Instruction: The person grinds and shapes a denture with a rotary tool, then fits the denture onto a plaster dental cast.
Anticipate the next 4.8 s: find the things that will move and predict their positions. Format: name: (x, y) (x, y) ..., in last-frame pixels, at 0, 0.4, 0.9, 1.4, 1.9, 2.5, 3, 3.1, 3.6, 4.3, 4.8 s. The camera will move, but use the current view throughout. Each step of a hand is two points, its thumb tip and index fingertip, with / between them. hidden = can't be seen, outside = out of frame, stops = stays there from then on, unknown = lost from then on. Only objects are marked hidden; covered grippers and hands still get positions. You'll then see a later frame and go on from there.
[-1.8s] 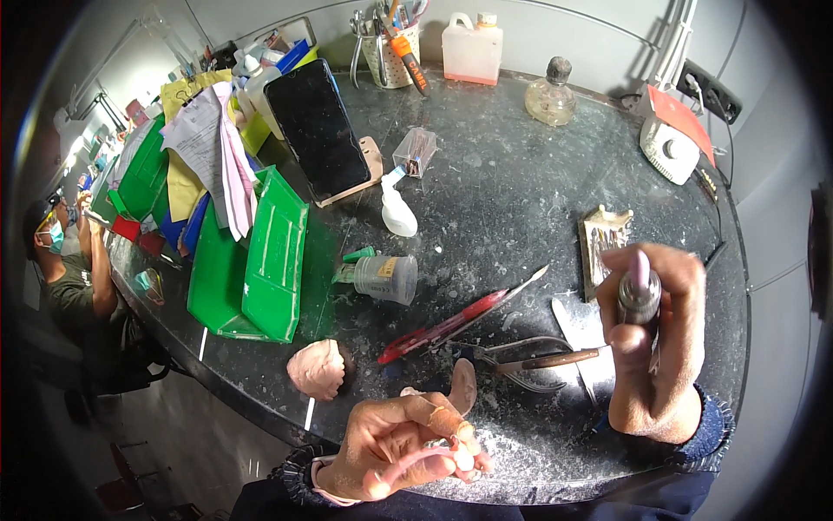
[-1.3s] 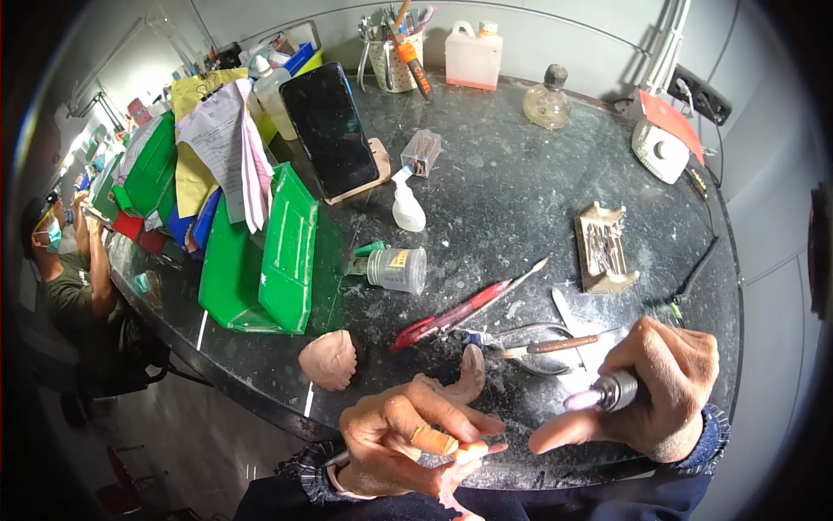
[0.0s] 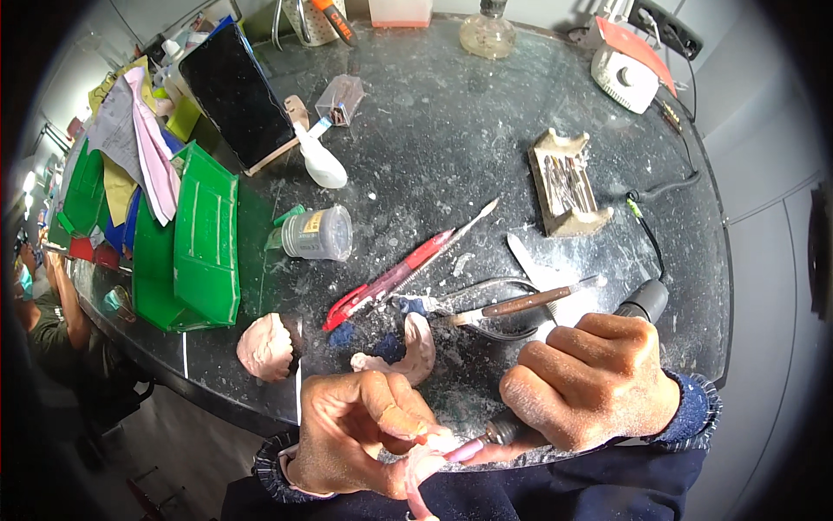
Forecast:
pink partial denture: (419, 474) (425, 480) (440, 445) (470, 402) (485, 406) (481, 429) (456, 477) (449, 493) (436, 505) (454, 462) (458, 442)
rotary handpiece with pink bur: (573, 370) (571, 375) (576, 403) (569, 403) (575, 382) (583, 381) (583, 392) (579, 393) (568, 395) (568, 387) (565, 381)
left hand: (434, 464)/(397, 434) (432, 467)/(405, 442) (433, 447)/(400, 416) (434, 456)/(447, 387) (441, 452)/(469, 386) (448, 450)/(462, 395) (434, 470)/(460, 424) (432, 476)/(457, 433) (433, 487)/(444, 451) (435, 463)/(452, 418) (430, 450)/(443, 406)
right hand: (479, 424)/(550, 390) (480, 440)/(547, 403) (489, 430)/(478, 423) (474, 443)/(535, 413) (513, 401)/(520, 387) (537, 400)/(549, 400) (516, 407)/(546, 413) (490, 420)/(547, 412) (468, 447)/(543, 413) (470, 445)/(540, 393) (471, 436)/(537, 390)

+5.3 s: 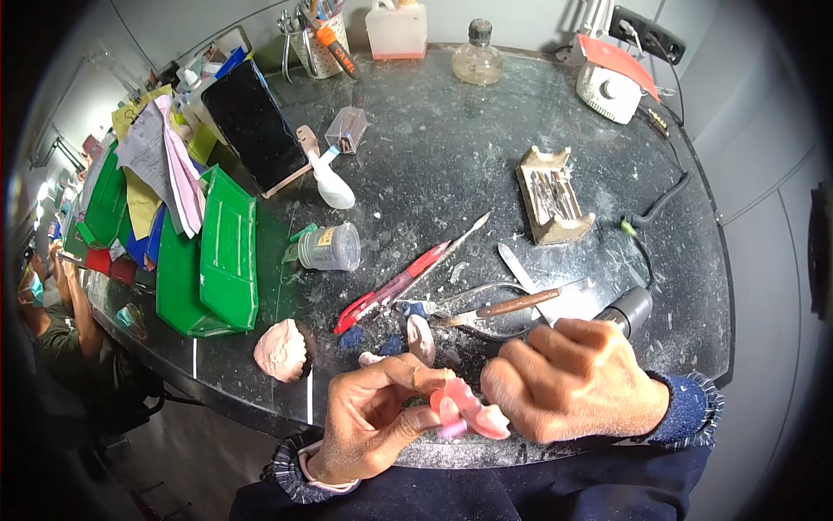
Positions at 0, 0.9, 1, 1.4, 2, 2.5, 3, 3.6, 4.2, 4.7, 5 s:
pink partial denture: (465, 404) (461, 439) (461, 435) (460, 420) (459, 390) (463, 370) (466, 375) (474, 399) (425, 411) (461, 438) (462, 439)
rotary handpiece with pink bur: (565, 361) (561, 356) (557, 358) (551, 357) (555, 359) (527, 375) (534, 375) (578, 351) (581, 392) (566, 382) (564, 381)
left hand: (445, 415)/(445, 378) (436, 429)/(443, 391) (434, 431)/(441, 394) (433, 426)/(449, 380) (438, 411)/(452, 370) (447, 412)/(444, 378) (459, 421)/(433, 391) (456, 434)/(428, 421) (461, 435)/(427, 367) (460, 435)/(447, 422) (455, 435)/(446, 422)
right hand: (514, 383)/(529, 372) (477, 413)/(529, 374) (471, 420)/(523, 378) (477, 427)/(517, 366) (471, 416)/(523, 358) (472, 406)/(516, 360) (477, 439)/(487, 352) (481, 419)/(534, 341) (512, 428)/(495, 405) (473, 435)/(544, 378) (465, 432)/(543, 387)

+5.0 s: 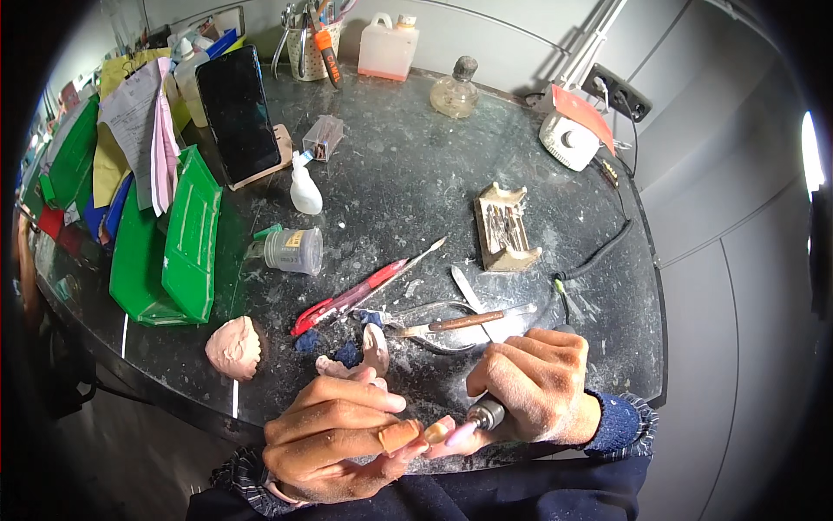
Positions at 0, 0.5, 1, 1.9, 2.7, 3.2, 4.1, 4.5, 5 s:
pink partial denture: (427, 438) (431, 461) (442, 482) (459, 497) (434, 374) (438, 455) (394, 441) (397, 440) (386, 444)
rotary handpiece with pink bur: (515, 387) (514, 392) (512, 395) (530, 429) (501, 364) (513, 430) (492, 429) (503, 433) (497, 438)
horseshoe-shaped plaster dental cast: (374, 357) (374, 357) (374, 357) (374, 357) (375, 370) (359, 438) (379, 428) stops
left hand: (419, 434)/(412, 421) (419, 455)/(407, 445) (418, 471)/(418, 472) (434, 481)/(448, 486) (374, 393)/(338, 354) (326, 404)/(351, 362) (347, 368)/(414, 382) (348, 401)/(425, 375) (407, 452)/(423, 381)
right hand: (425, 433)/(496, 392) (434, 448)/(491, 401) (443, 473)/(486, 408) (461, 461)/(450, 441) (458, 350)/(447, 333) (444, 426)/(434, 411) (420, 443)/(404, 419) (422, 440)/(412, 417) (425, 456)/(399, 422)

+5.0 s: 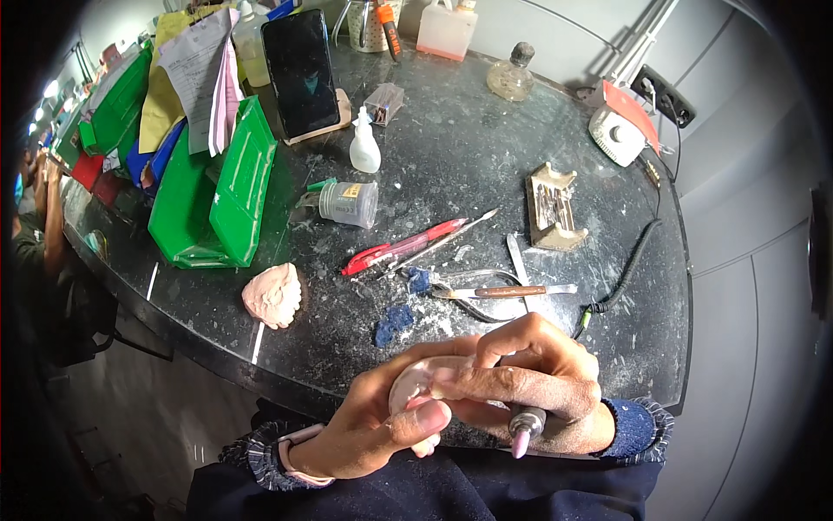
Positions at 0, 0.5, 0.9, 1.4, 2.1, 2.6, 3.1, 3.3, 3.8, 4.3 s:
pink partial denture: (423, 401) (424, 411) (431, 397) (439, 398) (424, 408) (445, 394) (454, 412) (464, 400) (462, 378) (465, 378)
rotary handpiece with pink bur: (536, 404) (541, 410) (536, 412) (542, 400) (533, 409) (545, 391) (541, 400) (550, 387) (546, 398) (537, 401)
horseshoe-shaped plaster dental cast: (419, 382) (425, 379) (417, 383) (412, 374) (419, 379) (437, 375) (441, 399) (449, 390) (445, 361) (450, 368)
left hand: (445, 409)/(466, 343) (407, 405)/(462, 339) (447, 449)/(445, 323) (416, 410)/(414, 317) (445, 436)/(440, 327) (437, 414)/(434, 331) (439, 442)/(412, 363) (436, 454)/(430, 343) (445, 423)/(441, 322) (453, 415)/(455, 325)
right hand: (458, 420)/(444, 375) (454, 421)/(454, 383) (463, 402)/(458, 365) (455, 396)/(457, 342) (457, 401)/(464, 379) (463, 396)/(469, 330) (464, 434)/(447, 370) (469, 420)/(456, 363) (451, 442)/(477, 307) (456, 423)/(485, 330)

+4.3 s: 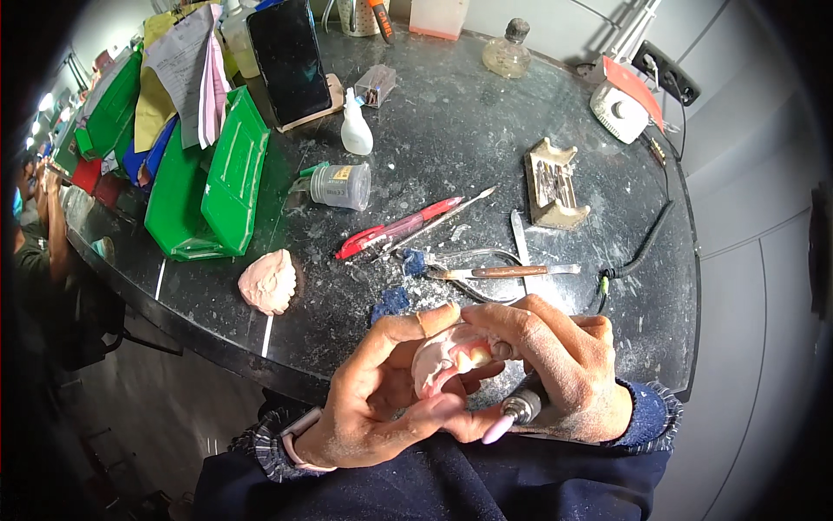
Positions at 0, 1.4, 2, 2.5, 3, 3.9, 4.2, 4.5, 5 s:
pink partial denture: (459, 363) (466, 376) (452, 392) (440, 406) (452, 362) hidden hidden hidden (419, 425)
rotary handpiece with pink bur: (536, 388) (550, 388) (557, 376) (556, 390) (559, 366) (544, 373) (546, 374) (550, 380) (540, 388)
horseshoe-shaped plaster dental cast: (444, 353) (436, 374) (443, 364) (453, 381) (451, 346) (436, 380) (442, 391) (447, 401) (441, 405)
left hand: (447, 402)/(449, 307) (437, 379)/(423, 317) (426, 404)/(420, 324) (428, 410)/(432, 342) (414, 390)/(420, 306) (405, 406)/(391, 344) (399, 410)/(401, 355) (395, 419)/(405, 360) (411, 420)/(412, 369)
right hand: (453, 410)/(480, 313) (457, 398)/(463, 346) (472, 396)/(461, 310) (474, 412)/(458, 330) (481, 395)/(456, 304) (488, 386)/(442, 313) (482, 389)/(440, 321) (481, 394)/(440, 334) (475, 406)/(433, 342)

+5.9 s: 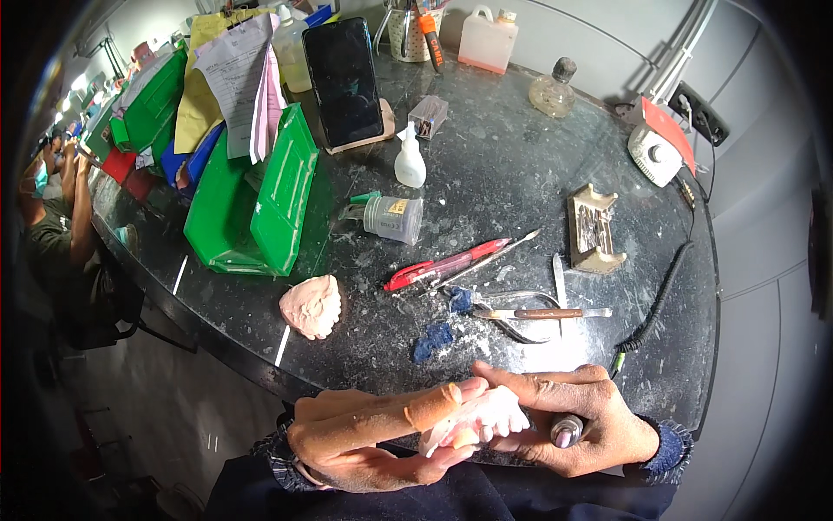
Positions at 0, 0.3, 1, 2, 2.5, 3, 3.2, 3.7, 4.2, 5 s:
pink partial denture: (463, 435) (460, 433) (504, 400) (474, 399) (469, 418) (495, 414) (503, 422) (503, 447) (497, 452) (477, 447)
rotary handpiece with pink bur: (568, 427) (570, 428) (603, 411) (611, 420) (609, 427) (597, 429) (602, 423) (594, 423) (593, 424) (593, 431)
horseshoe-shaped plaster dental cast: (484, 410) (482, 408) (509, 386) (468, 382) (467, 404) (479, 410) (485, 409) (488, 434) (483, 438) (472, 431)
left hand: (448, 448)/(450, 390) (439, 434)/(441, 383) (465, 426)/(444, 366) (461, 435)/(429, 399) (449, 438)/(436, 413) (469, 462)/(458, 458) (433, 440)/(449, 361) (472, 462)/(462, 427) (459, 456)/(431, 444) (436, 468)/(420, 436)
right hand: (497, 448)/(479, 363) (514, 447)/(483, 362) (531, 432)/(512, 332) (517, 442)/(536, 400) (511, 457)/(526, 408) (500, 441)/(511, 386) (513, 428)/(528, 390) (515, 454)/(526, 417) (519, 454)/(534, 424) (503, 451)/(522, 429)

